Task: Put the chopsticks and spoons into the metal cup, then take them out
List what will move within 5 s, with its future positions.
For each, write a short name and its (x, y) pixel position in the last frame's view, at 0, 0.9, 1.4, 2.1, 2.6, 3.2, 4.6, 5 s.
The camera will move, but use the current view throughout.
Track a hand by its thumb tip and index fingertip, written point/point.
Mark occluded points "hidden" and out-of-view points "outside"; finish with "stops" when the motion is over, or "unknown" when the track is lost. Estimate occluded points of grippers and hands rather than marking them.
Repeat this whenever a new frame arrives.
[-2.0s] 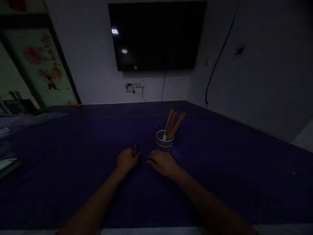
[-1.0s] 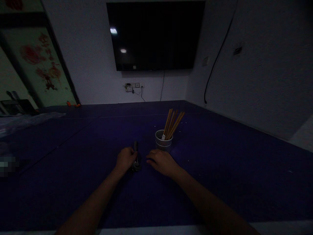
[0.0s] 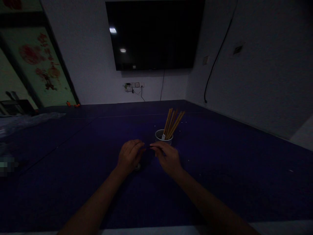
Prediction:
metal spoon: (147, 146) (170, 133) (167, 138) hidden hidden hidden hidden hidden
metal spoon: (138, 166) (138, 166) (138, 166) (137, 155) (137, 154) (136, 151) (152, 144) (155, 141)
left hand: (142, 149)/(145, 145) (139, 146)/(140, 143) (139, 146)/(140, 146) (139, 153)/(135, 158) (139, 155)/(136, 159) (137, 156)/(136, 160) (146, 150)/(143, 151) (141, 147)/(141, 144)
right hand: (154, 147)/(148, 147) (169, 132)/(168, 134) (166, 137)/(166, 139) (146, 158)/(147, 159) (149, 158)/(148, 159) (149, 157)/(148, 159) (156, 143)/(154, 143) (165, 139)/(162, 138)

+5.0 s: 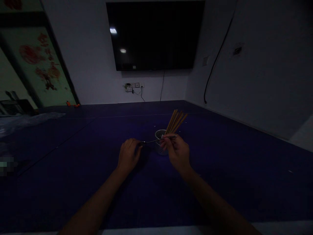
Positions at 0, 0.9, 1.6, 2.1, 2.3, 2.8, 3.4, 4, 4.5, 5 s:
metal spoon: (156, 140) (175, 130) (174, 131) (172, 133) (173, 133) (172, 134) (173, 133) (173, 133) (174, 132) (170, 129)
right hand: (165, 139)/(163, 138) (177, 131)/(174, 130) (175, 130)/(172, 134) (175, 130)/(172, 135) (176, 130)/(173, 135) (171, 132)/(171, 137) (172, 131)/(172, 136) (173, 131)/(172, 136) (174, 131)/(171, 135) (170, 124)/(168, 130)

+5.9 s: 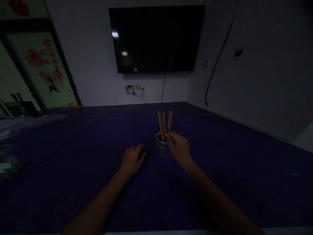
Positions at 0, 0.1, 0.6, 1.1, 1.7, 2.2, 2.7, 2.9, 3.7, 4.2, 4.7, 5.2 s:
metal cup: (163, 146) (163, 146) (163, 146) (165, 145) (188, 133) (209, 138) stops
bunch of wooden chopsticks: (165, 124) (165, 124) (165, 124) (165, 124) (194, 117) (220, 122) stops
white spoon: (166, 141) (166, 141) (166, 141) (166, 141) (188, 130) hidden hidden hidden hidden hidden hidden hidden
left hand: (144, 153)/(144, 145) (144, 153)/(144, 145) (144, 153)/(144, 145) (144, 153)/(143, 145) (144, 154)/(143, 146) (144, 154)/(143, 147) (144, 155)/(144, 147) (144, 155)/(144, 148) (144, 154)/(143, 157) (145, 154)/(145, 156) (144, 155)/(145, 157) (139, 155)/(146, 152)
right hand: (166, 135)/(163, 136) (166, 135)/(164, 133) (177, 133)/(184, 124) (162, 151)/(167, 137) (180, 137)/(189, 131) (197, 138)/(211, 136) (199, 136)/(225, 135) (203, 130)/(234, 126) (156, 153)/(159, 159) stops

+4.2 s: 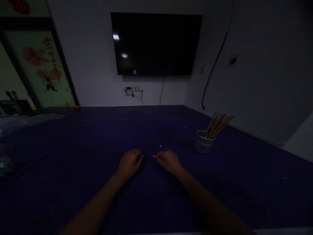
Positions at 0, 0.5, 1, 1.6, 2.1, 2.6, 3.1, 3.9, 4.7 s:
metal cup: (203, 142) (203, 142) (203, 142) (203, 142) (203, 142) (196, 138) (189, 135) (144, 152) (142, 155)
bunch of wooden chopsticks: (216, 126) (216, 126) (216, 126) (216, 126) (216, 126) (206, 123) (197, 120) (144, 133) (141, 135)
left hand: (142, 156)/(142, 158) (142, 156)/(143, 159) (137, 157)/(144, 154) (137, 156)/(144, 153) (138, 157)/(144, 153) (138, 157)/(143, 153) (141, 155)/(143, 152) (148, 158)/(136, 138) (149, 159)/(141, 142)
right hand: (154, 156)/(157, 161) (154, 156)/(157, 161) (154, 156)/(157, 161) (161, 148)/(159, 147) (198, 135)/(234, 137) unknown

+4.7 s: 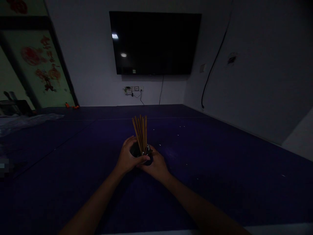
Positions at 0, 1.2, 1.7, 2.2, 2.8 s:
bunch of wooden chopsticks: (141, 134) (135, 143) (134, 144) (126, 140) (119, 140)
white spoon: (143, 153) (137, 156) hidden hidden hidden
left hand: (149, 158)/(141, 141) (150, 158)/(145, 149) (148, 152)/(145, 144) (142, 146)/(142, 141) (136, 144)/(139, 143)

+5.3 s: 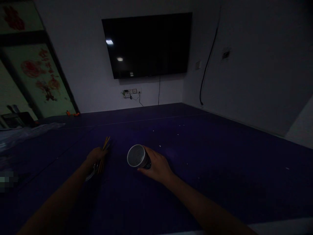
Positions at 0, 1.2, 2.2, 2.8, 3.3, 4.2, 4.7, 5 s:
metal cup: (139, 157) (139, 157) (146, 148) (109, 144) (112, 145) stops
bunch of wooden chopsticks: hidden (102, 157) (92, 165) stops
right hand: (140, 171)/(140, 148) (140, 170)/(141, 147) (144, 159)/(149, 141) (144, 160)/(145, 142) (144, 160)/(143, 147) (145, 159)/(142, 152) stops

